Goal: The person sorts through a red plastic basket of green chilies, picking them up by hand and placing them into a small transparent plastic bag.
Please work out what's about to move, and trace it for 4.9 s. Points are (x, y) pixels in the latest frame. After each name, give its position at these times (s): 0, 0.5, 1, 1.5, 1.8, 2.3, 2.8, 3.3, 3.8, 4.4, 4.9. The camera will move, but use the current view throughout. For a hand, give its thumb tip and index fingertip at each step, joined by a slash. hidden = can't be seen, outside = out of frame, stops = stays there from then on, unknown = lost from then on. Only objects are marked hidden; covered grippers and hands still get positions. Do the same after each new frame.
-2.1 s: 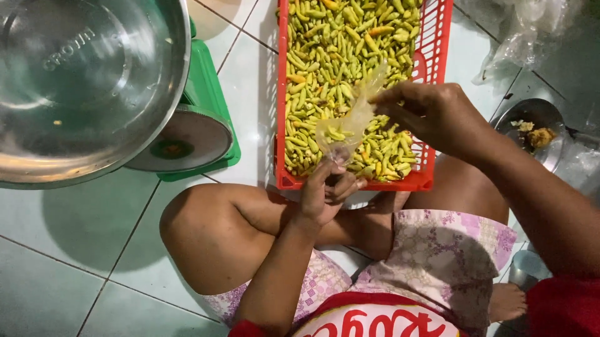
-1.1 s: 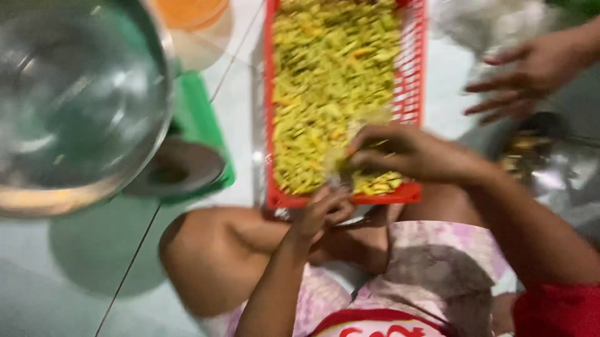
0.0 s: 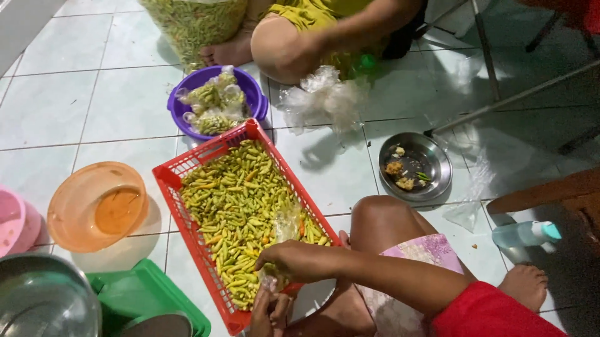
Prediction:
small transparent plastic bag: (276, 267) (279, 265) (280, 266) (276, 270) (275, 270) (268, 283) (262, 277) (264, 276) (260, 273) stops
handful of green chilies: hidden hidden hidden hidden hidden hidden hidden hidden (293, 248) (276, 222) (262, 283)
left hand: (266, 288)/(278, 275) (275, 285)/(284, 282) (277, 286)/(289, 284) (277, 289)/(282, 291) (277, 289)/(286, 277) (279, 303)/(278, 295) (271, 306)/(265, 306) (274, 308)/(267, 302) (271, 300)/(271, 291) (276, 305)/(271, 301) (276, 304)/(276, 299)
right hand: (280, 274)/(261, 269) (283, 267)/(263, 264) (283, 268)/(267, 263) (278, 260)/(265, 258) (272, 256)/(264, 258) (260, 265)/(251, 267) (265, 244)/(253, 240) (285, 248)/(282, 229) (296, 261)/(283, 248) (281, 238)/(262, 230) (270, 297)/(253, 292)

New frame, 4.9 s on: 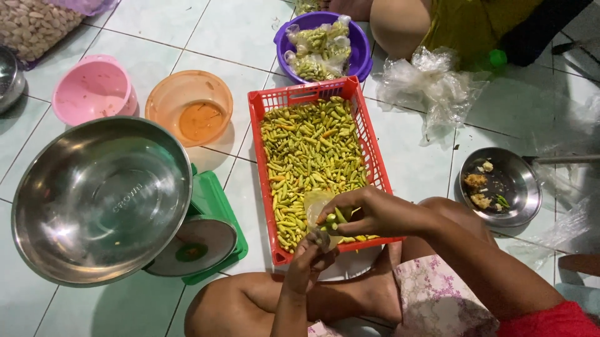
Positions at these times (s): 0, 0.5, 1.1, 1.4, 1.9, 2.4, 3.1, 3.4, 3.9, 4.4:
small transparent plastic bag: (319, 213) (320, 210) (318, 210) (320, 208) (318, 207) (320, 208) (325, 206) (326, 205) stops
handful of green chilies: (335, 219) (335, 224) (340, 204) (342, 201) (337, 208) (339, 202) (344, 208) (342, 202) (341, 203) hidden
left hand: (320, 246)/(321, 242) (322, 238)/(327, 224) (324, 237)/(327, 227) (324, 235)/(328, 224) (323, 231)/(330, 213) (325, 226)/(331, 219) (325, 230)/(333, 209) (329, 231)/(336, 208) (334, 235)/(337, 217) (335, 233)/(340, 220)
right hand: (339, 234)/(323, 223) (343, 240)/(327, 229) (342, 220)/(329, 207) (342, 220)/(329, 207) (340, 223)/(327, 215) (338, 214)/(325, 205) (349, 221)/(330, 209) (342, 215)/(334, 205) (355, 214)/(321, 191) (347, 213)/(324, 191)

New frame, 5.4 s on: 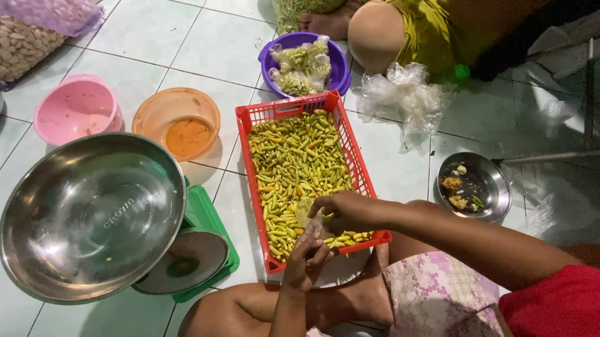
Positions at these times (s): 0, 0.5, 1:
small transparent plastic bag: (311, 216) (313, 224) (308, 231)
left hand: (317, 241)/(318, 228) (314, 240)/(322, 226) (313, 250)/(312, 241)
right hand: (329, 223)/(313, 218) (329, 224)/(298, 199) (328, 231)/(313, 219)

